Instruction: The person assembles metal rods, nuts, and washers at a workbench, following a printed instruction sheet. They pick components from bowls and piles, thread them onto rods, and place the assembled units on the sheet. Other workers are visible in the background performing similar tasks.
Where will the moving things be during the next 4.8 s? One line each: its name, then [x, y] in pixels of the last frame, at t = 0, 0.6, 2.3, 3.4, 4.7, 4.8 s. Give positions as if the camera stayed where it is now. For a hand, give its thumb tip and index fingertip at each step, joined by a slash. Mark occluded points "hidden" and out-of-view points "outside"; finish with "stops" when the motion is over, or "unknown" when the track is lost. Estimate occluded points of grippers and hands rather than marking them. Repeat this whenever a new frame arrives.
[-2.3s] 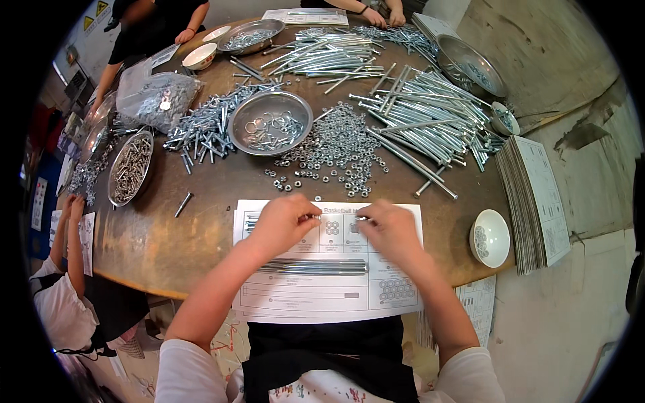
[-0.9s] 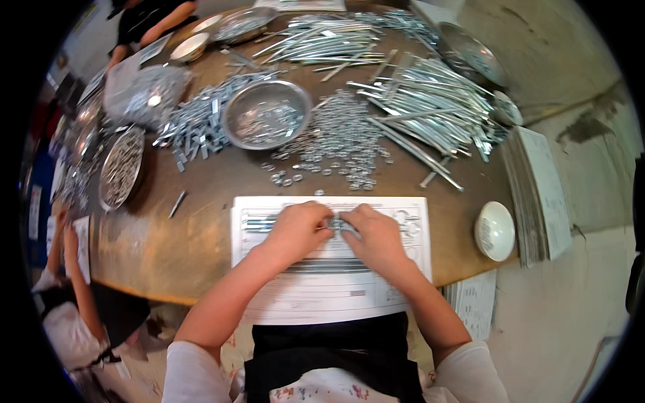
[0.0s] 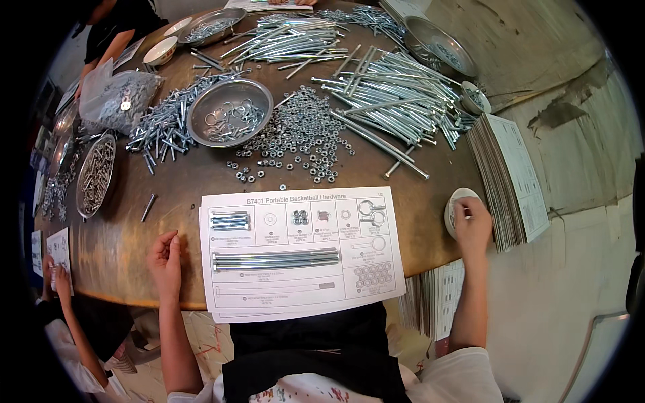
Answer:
small metal washer: [463, 206] [351, 214] hidden hidden [339, 216] [339, 216]
bronze pin with ring: hidden hidden [122, 186] [224, 173] [367, 242] [368, 241]
left hand: [174, 240]/[175, 233] [179, 243]/[180, 237] [115, 186]/[115, 186] [208, 153]/[213, 173] [351, 250]/[351, 244] [352, 249]/[351, 244]
right hand: [457, 205]/[457, 202] [353, 219]/[357, 214] [368, 244]/[367, 237] [287, 213]/[286, 188] [386, 251]/[379, 243] [387, 250]/[379, 242]

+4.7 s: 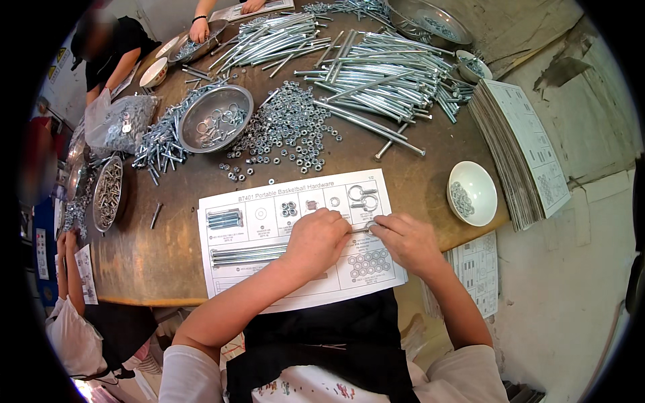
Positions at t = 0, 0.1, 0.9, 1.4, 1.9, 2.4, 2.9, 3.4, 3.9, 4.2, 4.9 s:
printed hardware sheet: [297, 242] [297, 242] [294, 243] [217, 272] [157, 279] [144, 277] stops
bronze pin with ring: [364, 229] [364, 228] [156, 279] stops
single long bolt: hidden hidden hidden hidden [95, 220] [95, 220] [96, 211] [105, 298] [126, 301] [127, 302] [136, 299]
left hand: [346, 239]/[346, 233] [348, 238]/[347, 232] [218, 316]/[230, 324] [189, 337]/[196, 325] [140, 329]/[144, 318] [100, 264]/[99, 261] [105, 226]/[106, 229] [122, 291]/[129, 292] [133, 301]/[143, 302] [112, 305]/[113, 305] [116, 292]/[120, 296]
right hand: [386, 238]/[377, 230] [387, 237]/[377, 229] [385, 182]/[384, 179] [283, 202]/[282, 195] [188, 240]/[189, 223] [189, 254]/[187, 243] [231, 249]/[230, 247] [134, 296]/[130, 289] [147, 298]/[152, 295] stops

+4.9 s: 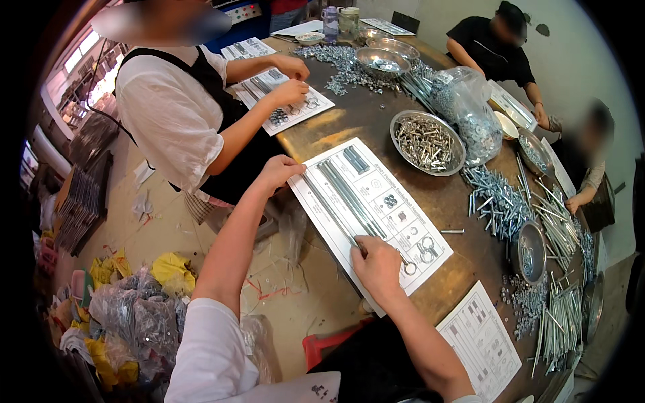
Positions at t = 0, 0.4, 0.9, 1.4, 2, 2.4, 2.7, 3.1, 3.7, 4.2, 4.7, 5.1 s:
bunch of long bolts: hidden hidden [539, 330] [537, 318] [541, 309] [552, 328] [495, 329] [464, 349] [471, 361] [471, 353] [468, 349] [466, 350]
left hand: [305, 166]/[298, 170] [356, 197]/[352, 196] [473, 340]/[471, 336] [470, 338]/[468, 335] [478, 343]/[475, 341] [482, 333]/[483, 330] [470, 308]/[469, 307] [453, 343]/[462, 331] [461, 335]/[466, 333] [445, 329]/[455, 321] [441, 333]/[451, 322] [439, 333]/[450, 323]
right hand: [357, 248]/[359, 239] [432, 300]/[436, 286] [533, 350]/[539, 345] [535, 328]/[538, 326] [539, 326]/[547, 321] [558, 333]/[562, 326] [505, 359]/[510, 341] [455, 368]/[474, 348] [467, 391]/[476, 385] [482, 387]/[487, 384] [472, 379]/[487, 370] [472, 378]/[481, 370]

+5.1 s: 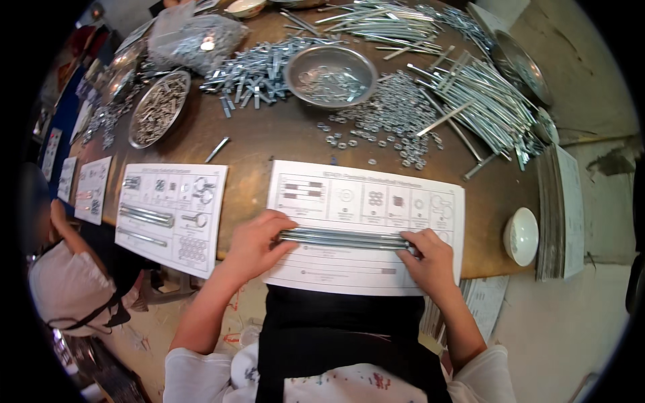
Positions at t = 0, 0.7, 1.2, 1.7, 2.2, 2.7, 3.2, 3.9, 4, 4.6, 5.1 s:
bunch of short bolts: hidden hidden [227, 107] [244, 123] [289, 188] [304, 192] stops
small group of nuts: hidden hidden hidden hidden hidden hidden hidden [368, 143] [369, 140] [353, 135] [365, 136]
left hand: [291, 248]/[292, 229] [233, 150]/[225, 148] [223, 114]/[228, 112] [247, 140]/[245, 136] [292, 199]/[289, 179] [293, 205]/[298, 185] [297, 205]/[298, 186] [350, 139]/[352, 135] [349, 136]/[350, 134] [342, 142]/[345, 135] [354, 145]/[356, 137]
right hand: [400, 253]/[403, 237] [289, 134]/[286, 122] [256, 107]/[257, 106] [294, 144]/[301, 134] [309, 197]/[306, 188] [324, 206]/[327, 191] [322, 206]/[324, 191] [373, 151]/[377, 152] [374, 147]/[379, 146] [361, 148]/[354, 137] [370, 146]/[373, 138]

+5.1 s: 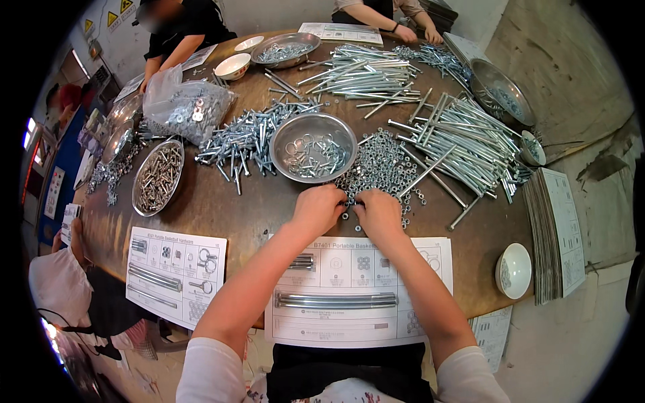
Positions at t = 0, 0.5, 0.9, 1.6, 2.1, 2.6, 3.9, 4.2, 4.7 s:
small group of nuts: [351, 201] [361, 260] [367, 264] stops
small metal washer: hidden hidden hidden hidden [506, 268] [512, 262] [405, 264] stops
silver pin with ring: hidden hidden hidden hidden hidden hidden [330, 153] [315, 172] [394, 264]
left hand: [341, 211]/[342, 203] [350, 225]/[349, 218] [362, 275]/[362, 261] [324, 267]/[325, 246] [232, 258]/[234, 252] [235, 260]/[237, 256] [245, 262]/[247, 257] [243, 259]/[246, 252] [382, 266]/[386, 254]
right hand: [357, 210]/[359, 201] [367, 266]/[364, 259] [376, 272]/[375, 258] [485, 240]/[486, 235] [504, 270]/[506, 265] [507, 263]/[509, 263] [339, 152]/[341, 150] [319, 175]/[326, 172] [398, 256]/[397, 252]

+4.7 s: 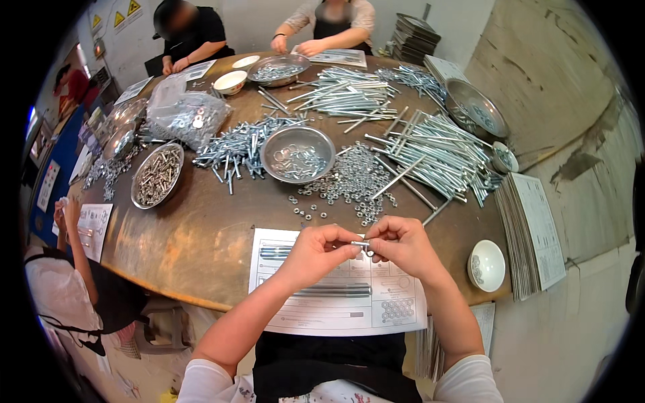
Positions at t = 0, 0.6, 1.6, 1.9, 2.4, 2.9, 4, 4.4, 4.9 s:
silver pin with ring: [364, 246] [405, 247] [400, 263] stops
silver pin with ring: hidden hidden hidden [306, 169] [373, 196] [390, 233] [404, 254] stops
left hand: [355, 251]/[359, 242] [397, 251]/[398, 248] [305, 171]/[303, 170] [310, 169]/[304, 168] [365, 188]/[370, 189] [390, 232]/[391, 229] [232, 175]/[231, 173] [168, 191]/[164, 191] [163, 166]/[165, 170]
right hand: [368, 242]/[367, 239] [410, 247]/[408, 245] [416, 252]/[416, 250] [417, 252]/[416, 251] [391, 218]/[392, 214] [400, 234]/[397, 232] [432, 248]/[429, 248] [433, 246]/[431, 248] [436, 240]/[432, 244]

